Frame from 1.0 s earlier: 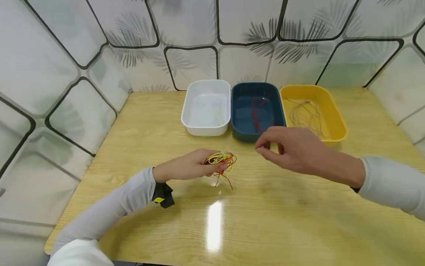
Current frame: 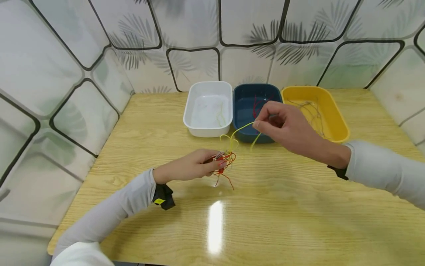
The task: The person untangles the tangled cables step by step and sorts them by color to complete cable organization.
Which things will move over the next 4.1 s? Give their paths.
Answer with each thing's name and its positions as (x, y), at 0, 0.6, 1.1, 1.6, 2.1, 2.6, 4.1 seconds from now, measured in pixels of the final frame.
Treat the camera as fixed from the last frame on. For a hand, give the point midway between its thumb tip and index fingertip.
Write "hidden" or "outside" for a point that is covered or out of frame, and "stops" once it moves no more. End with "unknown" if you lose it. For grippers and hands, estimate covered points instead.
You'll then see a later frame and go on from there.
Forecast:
tangled bundle of colored cables: (224, 162) (222, 163) (221, 161) (223, 160) (224, 160) (226, 156) (232, 156)
thin yellow cable: (243, 128) (264, 111) (305, 90) (312, 99) (235, 103) (213, 109) (201, 104)
left hand: (222, 167) (220, 168) (218, 166) (220, 166) (222, 166) (222, 162) (229, 161)
right hand: (255, 128) (281, 110) (320, 91) (314, 91) (239, 94) (219, 105) (237, 132)

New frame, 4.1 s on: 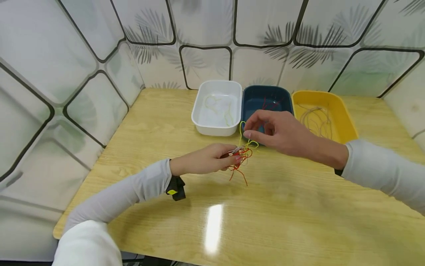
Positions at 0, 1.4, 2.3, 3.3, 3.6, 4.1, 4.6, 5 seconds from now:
tangled bundle of colored cables: (241, 155) (233, 150) (230, 154) (232, 154) (236, 158) (235, 170) (236, 156) (227, 149)
thin yellow cable: (245, 137) (262, 112) (230, 110) (231, 113) (231, 113) (231, 113) hidden hidden
thin yellow cable: hidden hidden hidden hidden (230, 154) (229, 163) (242, 136) (240, 124)
left hand: (238, 160) (235, 155) (234, 158) (236, 157) (237, 161) (237, 169) (234, 162) (228, 155)
right hand: (248, 131) (287, 90) (235, 100) (233, 125) (235, 146) (233, 159) (245, 126) (251, 111)

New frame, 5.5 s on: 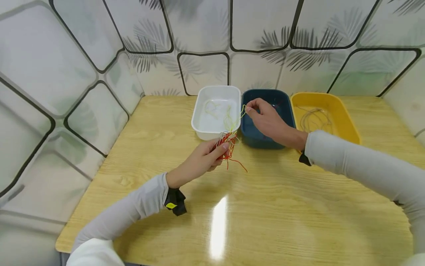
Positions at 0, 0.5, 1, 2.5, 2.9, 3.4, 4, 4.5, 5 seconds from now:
tangled bundle of colored cables: (227, 146) (218, 143) (229, 151) (236, 163) (240, 168) (239, 166) (235, 168) (234, 168) (231, 167)
thin yellow cable: (236, 120) (251, 100) (231, 111) (233, 122) hidden hidden hidden hidden hidden
thin red cable: hidden hidden hidden (239, 156) (246, 154) (264, 141) (289, 100) (281, 99) (268, 115)
left hand: (228, 150) (219, 149) (227, 156) (234, 166) (234, 171) (234, 171) (229, 172) stops
right hand: (247, 108) (256, 89) (236, 101) (245, 153) (259, 150) (278, 132) (313, 100) (294, 107) (276, 119)

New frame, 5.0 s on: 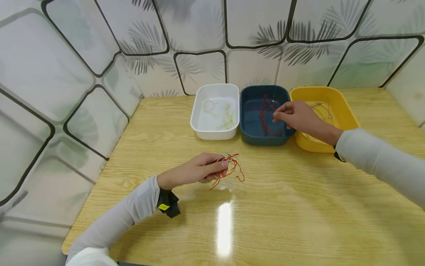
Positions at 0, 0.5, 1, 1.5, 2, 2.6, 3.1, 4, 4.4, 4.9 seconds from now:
tangled bundle of colored cables: (229, 166) (227, 163) (233, 164) (238, 166) (238, 167) (238, 166) (233, 169) (230, 168) (229, 167) (228, 164)
thin red cable: hidden hidden hidden (241, 158) (243, 156) (245, 153) (257, 136) (271, 113) (280, 107) (301, 86)
thin white cable: hidden hidden hidden hidden hidden hidden hidden (251, 143) (257, 135) (255, 134)
left hand: (225, 170) (224, 167) (230, 168) (234, 170) (235, 172) (231, 169) (225, 169) (222, 170) (221, 169) (218, 166)
right hand: (275, 115) (274, 116) (262, 136) (249, 158) (247, 157) (254, 148) (270, 125) (295, 102) (308, 92) (318, 80)

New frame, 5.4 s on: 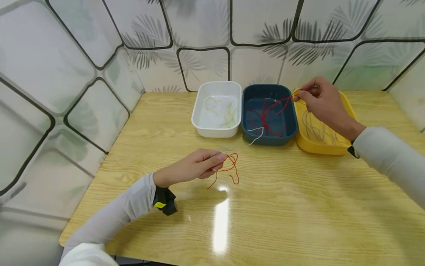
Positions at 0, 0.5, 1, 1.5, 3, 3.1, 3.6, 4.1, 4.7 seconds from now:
tangled bundle of colored cables: (228, 163) (226, 165) (226, 164) (228, 164) (231, 168) (231, 168) (228, 170) (227, 171) (231, 174)
thin red cable: (281, 102) (272, 107) (271, 110) (271, 110) hidden hidden hidden hidden hidden
thin white cable: (258, 133) (258, 133) (258, 133) (258, 133) (259, 122) (260, 119) (270, 119) (279, 115) (321, 110)
left hand: (218, 164) (217, 167) (217, 166) (219, 166) (222, 170) (222, 170) (219, 173) stops
right hand: (300, 92) (283, 99) (286, 104) (286, 104) (250, 148) (252, 145) (274, 128) (302, 105) (345, 105)

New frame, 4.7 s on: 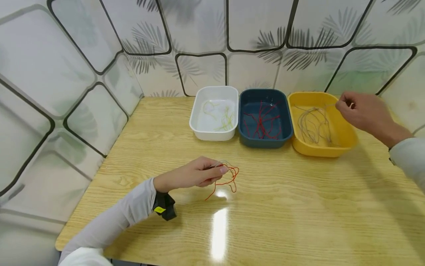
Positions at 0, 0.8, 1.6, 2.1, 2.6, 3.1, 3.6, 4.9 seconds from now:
tangled bundle of colored cables: (228, 174) (227, 171) (230, 171) (235, 175) (234, 175) (230, 170) (213, 145) (212, 156)
thin white cable: (315, 113) (309, 126) hidden hidden hidden hidden hidden hidden
thin red cable: hidden hidden hidden (239, 175) (240, 173) (242, 170) (238, 159) (256, 154)
left hand: (218, 176) (217, 172) (219, 172) (226, 175) (226, 176) (220, 175) (217, 152) (211, 157)
right hand: (337, 108) (308, 125) (275, 130) (245, 168) (246, 171) (258, 167) (267, 162) (298, 150)

